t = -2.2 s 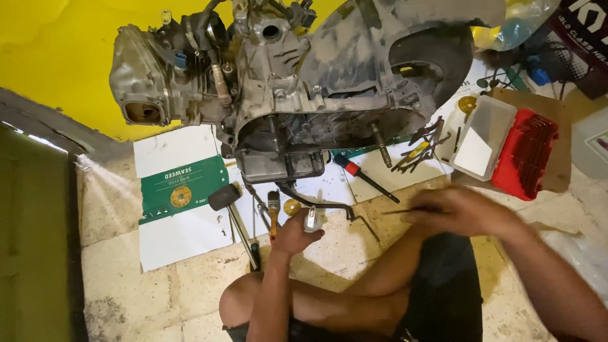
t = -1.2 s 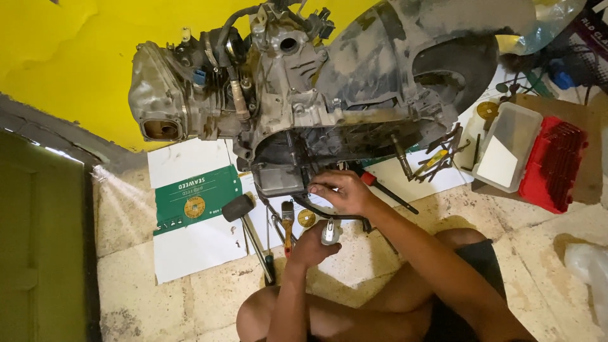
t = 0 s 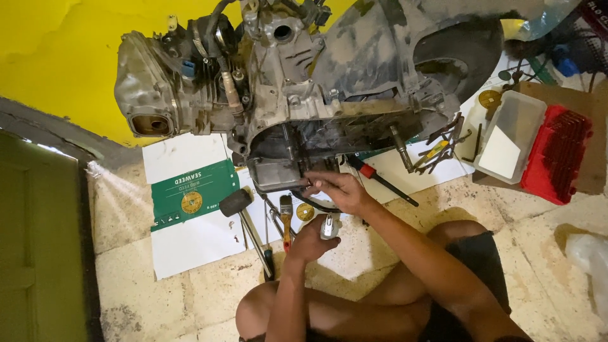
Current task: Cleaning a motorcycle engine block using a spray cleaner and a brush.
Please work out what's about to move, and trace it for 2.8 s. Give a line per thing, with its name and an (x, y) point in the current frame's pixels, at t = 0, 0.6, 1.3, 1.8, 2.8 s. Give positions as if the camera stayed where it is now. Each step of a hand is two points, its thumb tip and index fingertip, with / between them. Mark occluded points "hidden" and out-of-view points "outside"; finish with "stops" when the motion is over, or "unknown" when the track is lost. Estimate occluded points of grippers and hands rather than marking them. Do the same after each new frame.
thin metal drill bit: (303, 178) (301, 164) hidden hidden hidden
left hand: (339, 242)/(330, 217) (338, 242)/(327, 217) (337, 242)/(329, 217) (336, 243)/(327, 220) (207, 298)/(182, 297)
right hand: (317, 183)/(305, 174) (308, 163)/(300, 155) (302, 163)/(301, 161) (304, 153)/(300, 156) (302, 147)/(296, 151)

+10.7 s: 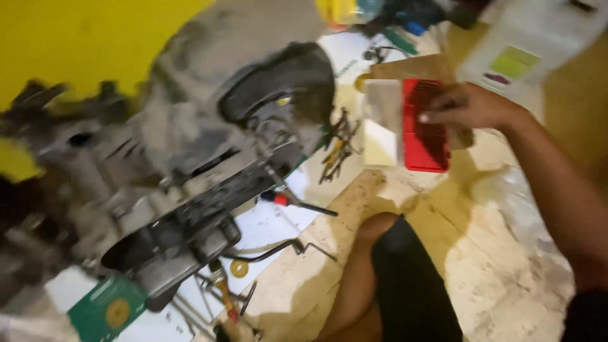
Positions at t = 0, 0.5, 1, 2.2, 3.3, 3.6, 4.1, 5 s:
right hand: (430, 120)/(431, 117) (393, 105)/(401, 118) (367, 152)/(349, 146) (274, 229)/(269, 228) (256, 236)/(261, 228) (253, 231)/(252, 227) (255, 229)/(259, 227) (255, 232)/(259, 226)

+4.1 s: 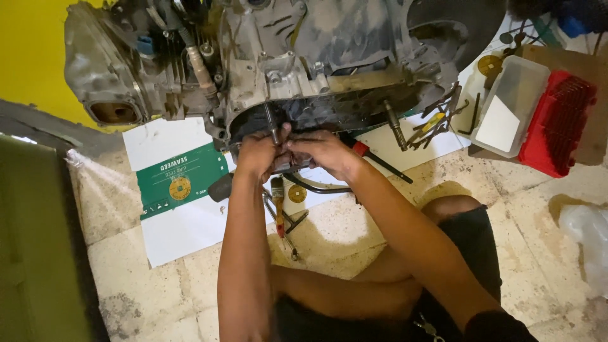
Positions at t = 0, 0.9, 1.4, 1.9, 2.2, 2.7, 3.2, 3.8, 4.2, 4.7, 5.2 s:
left hand: (288, 127)/(285, 139) (292, 128)/(289, 140) (291, 127)/(288, 139) (292, 125)/(292, 136) (290, 128)/(290, 139) (286, 131)/(291, 139) (282, 134)/(291, 141) (243, 217)/(240, 217) (232, 225)/(219, 221) (257, 197)/(255, 194) (260, 204)/(259, 200)
right hand: (288, 146)/(289, 148) (286, 150)/(289, 147) (285, 151)/(290, 146) (288, 152)/(290, 146) (285, 150)/(296, 127) (283, 139)/(283, 111) (295, 169)/(291, 144) (304, 138)/(304, 157) (303, 125)/(293, 127) (299, 116)/(292, 124) (296, 116)/(290, 125)

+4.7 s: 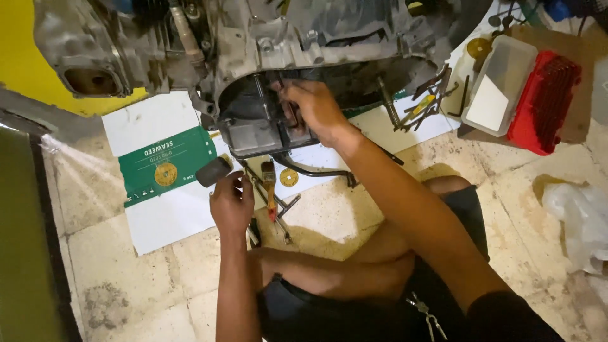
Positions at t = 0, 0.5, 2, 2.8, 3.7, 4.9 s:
left hand: (242, 179)/(241, 175) (246, 187)/(245, 182) (279, 78)/(275, 84) (271, 83)/(277, 95) (280, 79)/(283, 91) (279, 78)/(282, 90)
right hand: (285, 92)/(278, 100) (283, 91)/(276, 100) (288, 93)/(285, 78) (293, 118)/(292, 111) (285, 115)/(284, 130) (289, 116)/(288, 134)

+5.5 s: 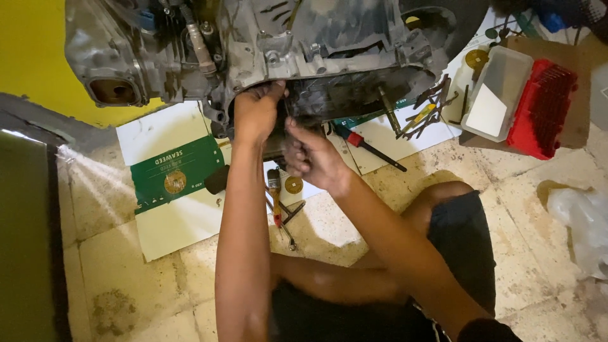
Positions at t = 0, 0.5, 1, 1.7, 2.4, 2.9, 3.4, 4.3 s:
thin metal drill bit: (287, 108) (287, 105) (291, 99) (281, 95) (281, 98) (283, 104) (279, 96) (279, 98)
left hand: (279, 83)/(284, 91) (278, 76)/(286, 88) (282, 77)/(287, 87) (280, 70)/(280, 80) (274, 71)/(277, 80) (275, 72)/(278, 80) (271, 79)/(276, 83) (274, 67)/(272, 82)
right hand: (292, 115)/(301, 142) (307, 102)/(286, 125) (297, 111)/(284, 125) (283, 106)/(297, 125) (305, 111)/(286, 116) (281, 122)/(276, 126) (277, 111)/(296, 132) (273, 111)/(287, 128)

